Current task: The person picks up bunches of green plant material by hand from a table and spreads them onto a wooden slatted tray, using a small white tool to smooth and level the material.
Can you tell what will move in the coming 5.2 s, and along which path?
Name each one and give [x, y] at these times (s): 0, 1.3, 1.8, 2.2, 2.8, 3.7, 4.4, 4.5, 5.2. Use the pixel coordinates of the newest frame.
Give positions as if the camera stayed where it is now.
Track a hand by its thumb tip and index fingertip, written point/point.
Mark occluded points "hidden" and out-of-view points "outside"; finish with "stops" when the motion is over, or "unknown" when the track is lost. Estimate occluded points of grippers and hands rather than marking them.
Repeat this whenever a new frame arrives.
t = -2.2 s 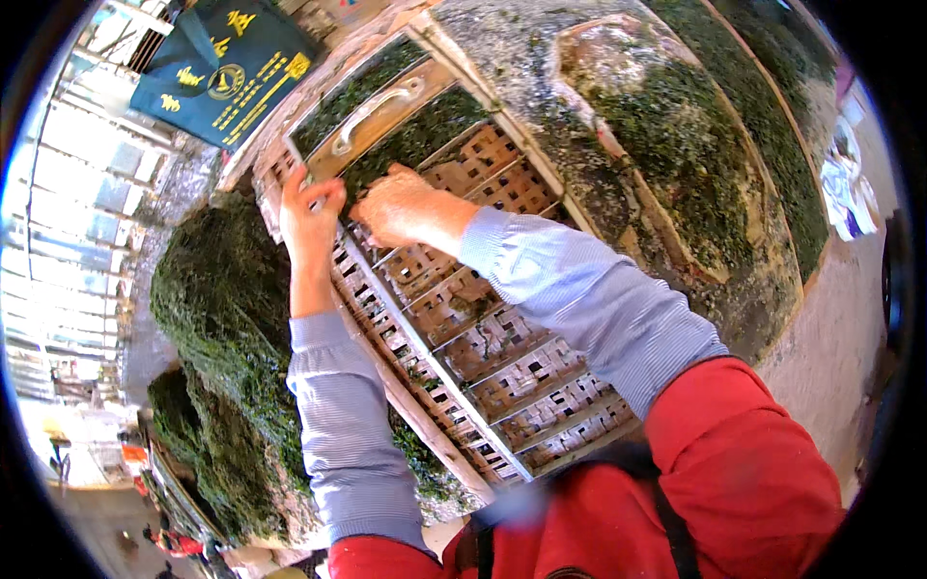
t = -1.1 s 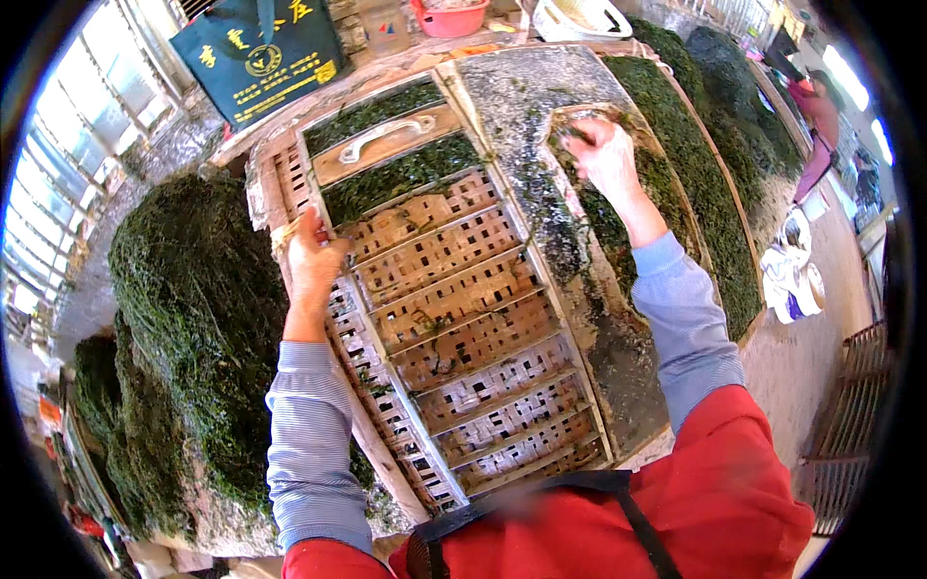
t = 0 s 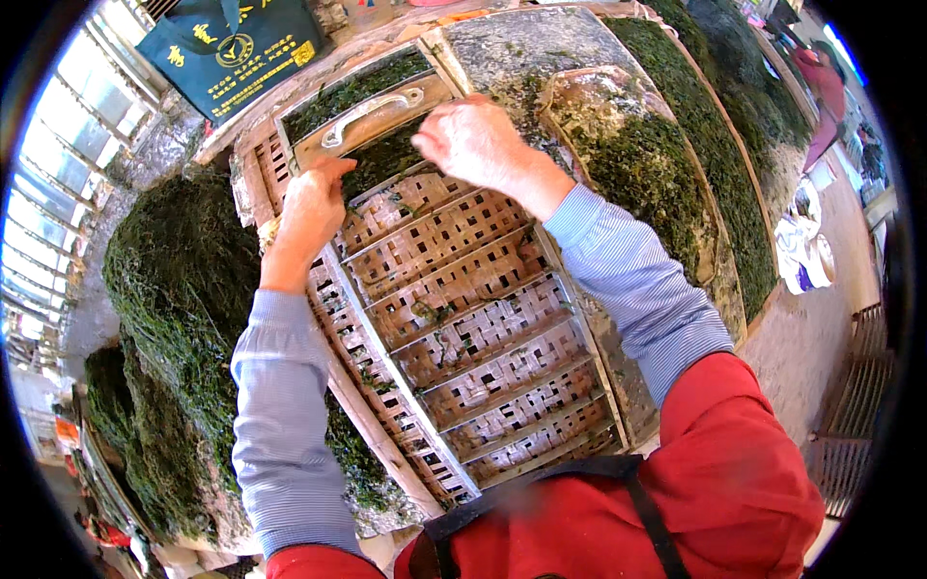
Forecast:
wooden press board with white handle: [372, 120] [372, 120] [372, 120] [372, 120] [372, 120] [372, 120] [369, 159] [375, 162] [365, 154]
left hand: [337, 187]/[354, 168] [362, 205]/[370, 172] [402, 186]/[413, 156] [444, 157]/[446, 146] [327, 153]/[337, 135] [350, 187]/[366, 162] [361, 167]/[330, 125] [388, 184]/[346, 135] [360, 398]/[312, 386]
right hand: [424, 150]/[444, 149] [425, 133]/[410, 131] [469, 146]/[450, 143] [556, 129]/[544, 120] [538, 242]/[537, 229] [413, 155]/[427, 154] [395, 149]/[385, 133] [391, 152]/[375, 128] [401, 144]/[370, 128]

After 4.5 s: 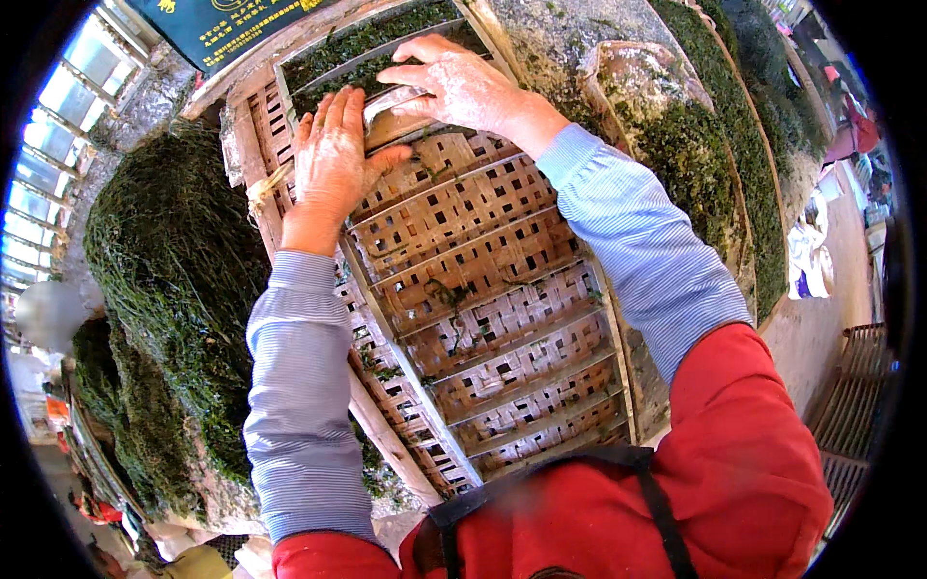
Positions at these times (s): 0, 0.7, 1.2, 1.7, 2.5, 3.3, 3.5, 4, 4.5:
bunch of green seaweed: hidden hidden hidden [293, 420] [171, 510] [199, 448] [141, 393] [171, 430] [263, 395]
left hand: [401, 142]/[356, 83] [359, 385]/[306, 373] [327, 428]/[308, 412] [255, 480]/[254, 468] [74, 472]/[108, 449] [123, 401]/[135, 407] [54, 357]/[58, 342] [99, 375]/[103, 396] [243, 405]/[250, 410]
right hand: [408, 106]/[392, 77] [421, 98]/[385, 77] [320, 422]/[274, 382] [305, 417]/[288, 405] [130, 511]/[107, 507] [329, 442]/[297, 415] [321, 424]/[302, 410] [296, 428]/[286, 409] [273, 390]/[260, 359]

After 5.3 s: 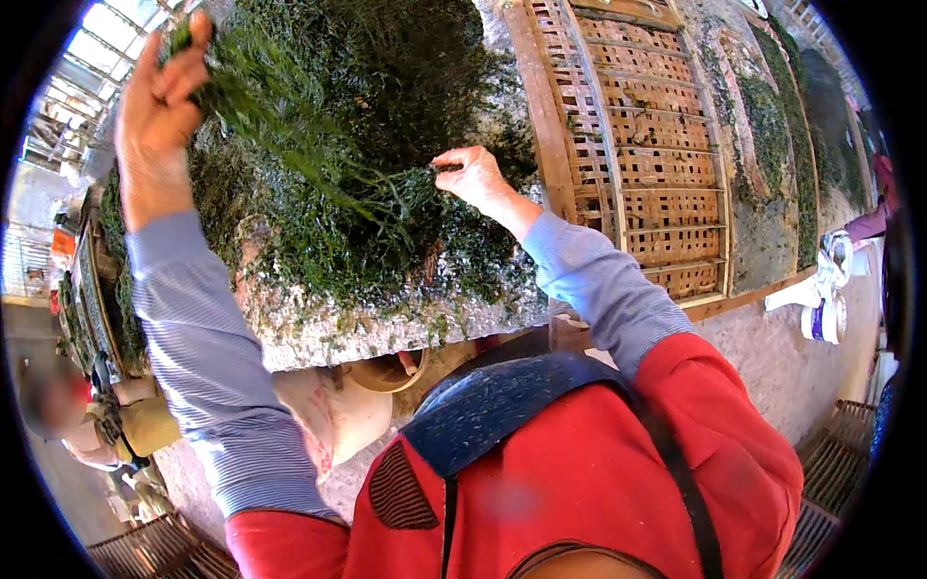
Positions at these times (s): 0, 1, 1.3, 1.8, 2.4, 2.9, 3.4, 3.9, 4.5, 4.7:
bunch of green seaweed: [261, 98] [358, 6] [399, 136] [366, 26] [247, 12] [295, 73] [350, 139] [274, 8] [480, 43] [668, 21]
left hand: [175, 41]/[205, 33] outside [385, 79]/[397, 95] outside unknown
right hand: [441, 179]/[438, 168] outside [458, 56]/[451, 38] [325, 150]/[344, 161] [420, 237]/[422, 234] [315, 172]/[323, 150] [355, 89]/[354, 84] [438, 171]/[444, 180] [567, 8]/[449, 16] outside

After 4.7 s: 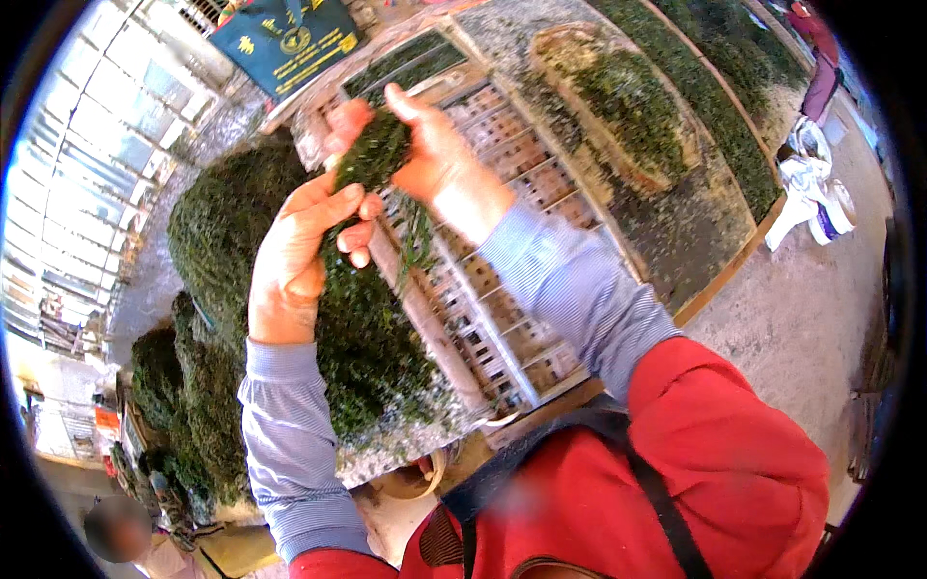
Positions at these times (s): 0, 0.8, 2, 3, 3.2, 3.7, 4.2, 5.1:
bunch of green seaweed: [374, 159] [464, 109] [445, 114] [439, 117] [447, 119] [422, 138] [403, 146] [407, 144]
left hand: [352, 185]/[369, 173] [415, 138]/[405, 137] [440, 246]/[420, 217] [304, 268]/[300, 259] [406, 156]/[410, 135] [484, 130]/[490, 104] [457, 114]/[464, 101] [456, 104]/[450, 108]
right hand: [398, 88]/[351, 115] [545, 26]/[544, 28] [454, 126]/[450, 118] [484, 47]/[478, 44] [484, 85]/[478, 74] [495, 76]/[490, 72] [486, 100]/[484, 103] [451, 70]/[447, 66]

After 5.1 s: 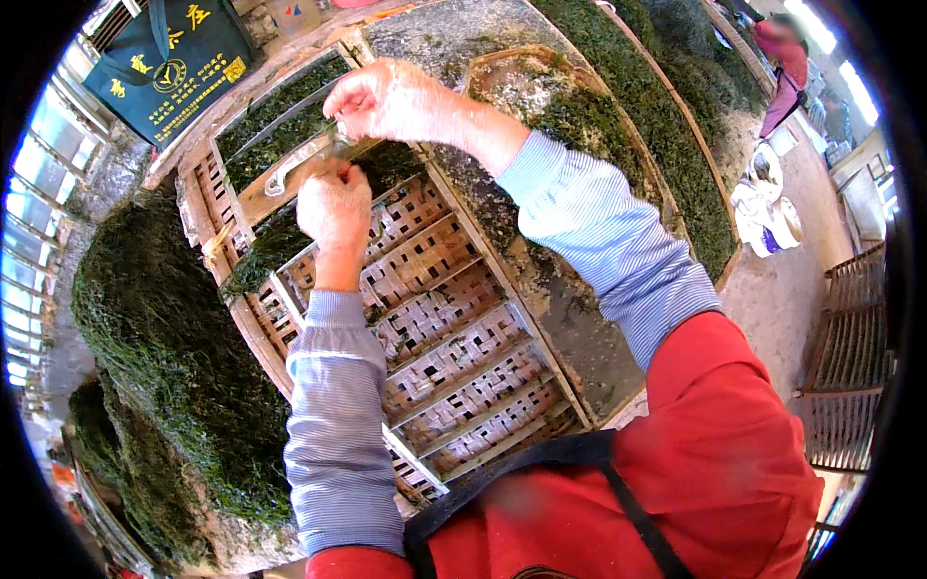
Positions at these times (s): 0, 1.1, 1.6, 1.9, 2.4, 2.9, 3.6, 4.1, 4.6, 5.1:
bunch of green seaweed: [290, 239] [326, 203] [327, 202] [331, 193] [352, 183] [353, 190] [349, 207] [345, 204] [360, 185] [313, 213]
left hand: [355, 169]/[348, 172] [286, 268]/[289, 258] [263, 290]/[243, 242] [252, 280]/[245, 252] [264, 214]/[261, 194] [280, 244]/[272, 233] [304, 262]/[307, 230] [321, 240]/[329, 210] [338, 194]/[330, 186] [313, 213]/[309, 207]
right hand: [345, 130]/[341, 121] [458, 89]/[459, 83] [322, 241]/[300, 238] [314, 261]/[281, 251] [309, 266]/[301, 264] [302, 253]/[298, 245] [388, 178]/[396, 169] [383, 169]/[365, 171] [490, 128]/[481, 111] [502, 94]/[504, 83]

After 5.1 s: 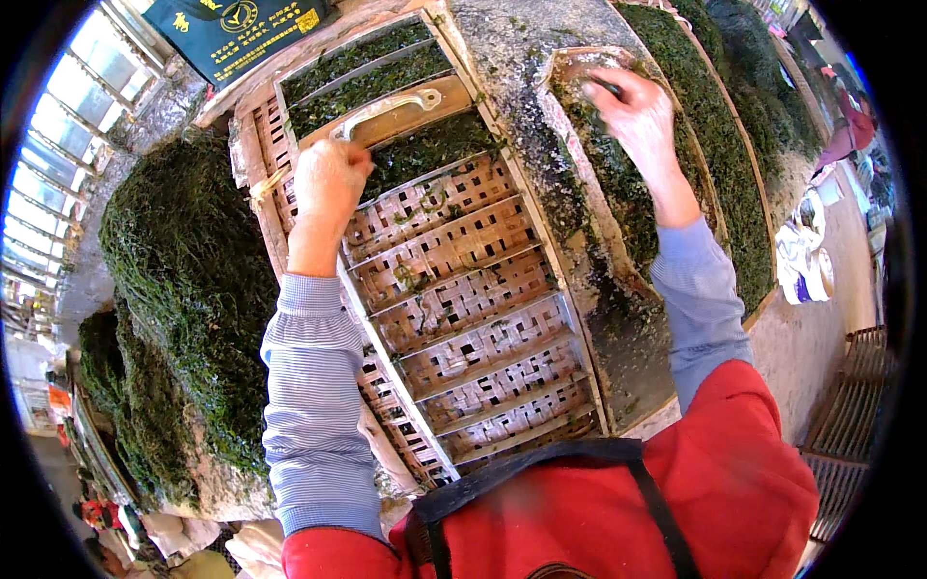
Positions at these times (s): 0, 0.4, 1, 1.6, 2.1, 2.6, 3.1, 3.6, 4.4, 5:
wooden press board with white handle: [388, 116] [388, 116] [388, 116] [355, 135] [380, 174] [369, 183] stops
bunch of green seaweed: hidden hidden hidden hidden hidden hidden [248, 428] [224, 424] [147, 432] [300, 442]
left hand: [376, 171]/[373, 164] [323, 182]/[332, 151] [407, 190]/[416, 158] [298, 172]/[291, 142] [395, 191]/[358, 141] [310, 425]/[284, 413] [263, 451]/[248, 433] [165, 406]/[192, 368] [112, 442]/[117, 453] [273, 441]/[299, 441]
right hand: [588, 88]/[590, 78] [455, 151]/[433, 139] [454, 164]/[457, 156] [389, 131]/[396, 117] [401, 158]/[382, 135] [343, 211]/[317, 176] [308, 417]/[282, 395] [246, 416]/[235, 412] [310, 396]/[299, 379] [302, 361]/[294, 348]

